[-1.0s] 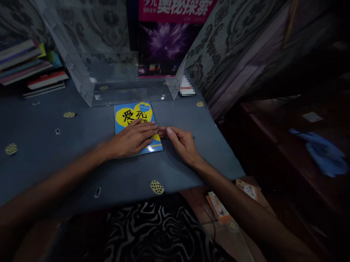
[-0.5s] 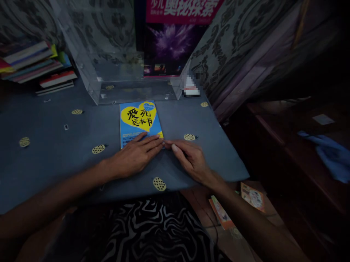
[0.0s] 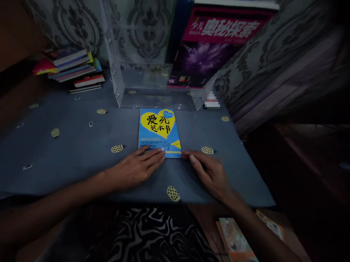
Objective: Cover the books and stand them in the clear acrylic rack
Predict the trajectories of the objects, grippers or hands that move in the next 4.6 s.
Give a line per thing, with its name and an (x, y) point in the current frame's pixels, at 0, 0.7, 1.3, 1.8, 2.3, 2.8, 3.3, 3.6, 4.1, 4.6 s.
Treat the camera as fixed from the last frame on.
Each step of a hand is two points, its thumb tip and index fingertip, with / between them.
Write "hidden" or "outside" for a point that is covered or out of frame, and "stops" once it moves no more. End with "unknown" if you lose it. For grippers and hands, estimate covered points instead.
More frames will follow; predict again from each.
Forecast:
left hand: (150, 169)/(164, 161) (136, 167)/(147, 161) (142, 162)/(151, 153) (123, 134)/(137, 131) (184, 140)/(181, 133) (185, 137)/(180, 132) (186, 133)/(180, 132) (187, 136)/(180, 133) (167, 126)/(159, 119) (158, 114)/(150, 114)
right hand: (190, 157)/(179, 153) (138, 162)/(131, 148) (154, 115)/(151, 109) (183, 119)/(176, 124) (205, 117)/(189, 122) (212, 115)/(194, 121) (220, 113)/(199, 118) (216, 115)/(197, 121) (190, 121)/(182, 121) (177, 109)/(170, 109)

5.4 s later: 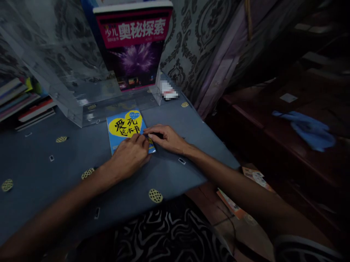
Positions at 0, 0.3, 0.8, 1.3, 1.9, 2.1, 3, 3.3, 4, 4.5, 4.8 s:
blue book with yellow heart: (130, 135) (129, 135) (130, 135) (129, 135) (132, 138) (131, 137) (132, 139) (132, 139) (130, 125) (135, 46) (128, 11)
left hand: (148, 153)/(147, 145) (148, 151)/(147, 144) (151, 153)/(146, 147) (141, 142)/(144, 134) (124, 131)/(121, 121) (125, 131)/(121, 121) (118, 125)/(116, 118) (108, 122)/(107, 118) (102, 116)/(99, 109) (107, 49)/(103, 43) (100, 4)/outside
right hand: (148, 135)/(140, 136) (147, 138)/(140, 133) (149, 144)/(140, 133) (147, 151)/(138, 130) (131, 127)/(132, 114) (131, 126)/(132, 114) (135, 136)/(137, 119) (134, 136)/(136, 118) (150, 119)/(145, 106) (156, 56)/(156, 51) (153, 21)/(152, 15)

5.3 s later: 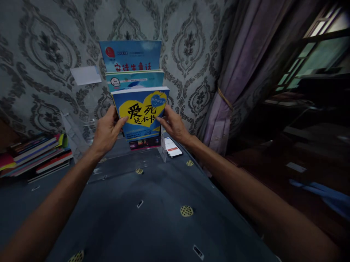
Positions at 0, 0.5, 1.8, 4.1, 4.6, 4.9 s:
blue book with yellow heart: (141, 116) (144, 123) (144, 129) stops
right hand: (157, 118)/(157, 114) (158, 122)/(158, 120) (158, 126)/(157, 116) unknown

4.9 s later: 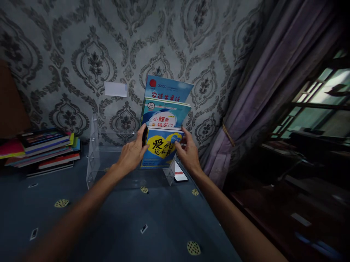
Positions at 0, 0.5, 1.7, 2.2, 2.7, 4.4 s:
left hand: (146, 145)/(144, 125) (145, 146)/(146, 127) (145, 147)/(145, 130) (145, 147)/(146, 130) (134, 163)/(141, 153) unknown
right hand: (175, 142)/(180, 127) (175, 142)/(179, 126) (173, 150)/(170, 145) (173, 150)/(170, 146) (172, 167)/(177, 157) (168, 199)/(166, 194)

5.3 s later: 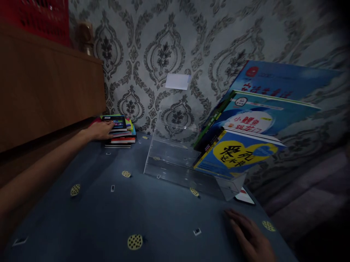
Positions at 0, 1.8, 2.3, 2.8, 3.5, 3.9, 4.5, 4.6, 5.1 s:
black book with colorful pictures: (114, 123) hidden (192, 251) (194, 249) (194, 246) (194, 251) stops
right hand: (230, 219)/(223, 215) (214, 232)/(205, 222) (207, 229)/(196, 216) (203, 221)/(194, 207) stops

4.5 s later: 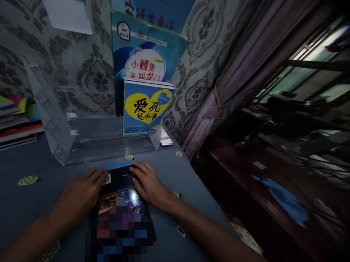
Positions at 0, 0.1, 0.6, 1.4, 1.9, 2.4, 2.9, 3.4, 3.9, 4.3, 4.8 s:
black book with colorful pictures: (120, 207) (121, 206) (120, 207) (120, 207) (118, 206) (119, 208) (120, 208) (119, 209) (120, 208) (120, 206) (117, 198)
left hand: (95, 184)/(108, 176) (96, 183)/(109, 176) (97, 182)/(113, 173) (111, 180)/(122, 173) (116, 180)/(130, 170) (123, 174)/(135, 168) (126, 173)/(137, 167) (124, 173)/(139, 166) (124, 173)/(138, 166) (124, 170)/(137, 164) (125, 166)/(136, 159)
right hand: (133, 178)/(127, 169) (133, 178)/(128, 169) (133, 178)/(128, 169) (132, 178)/(127, 169) (133, 178)/(129, 167) (138, 174)/(134, 161) (138, 174)/(133, 162) (138, 175)/(133, 162) outside/(130, 207) (144, 251)/(133, 210) (137, 239)/(131, 195)

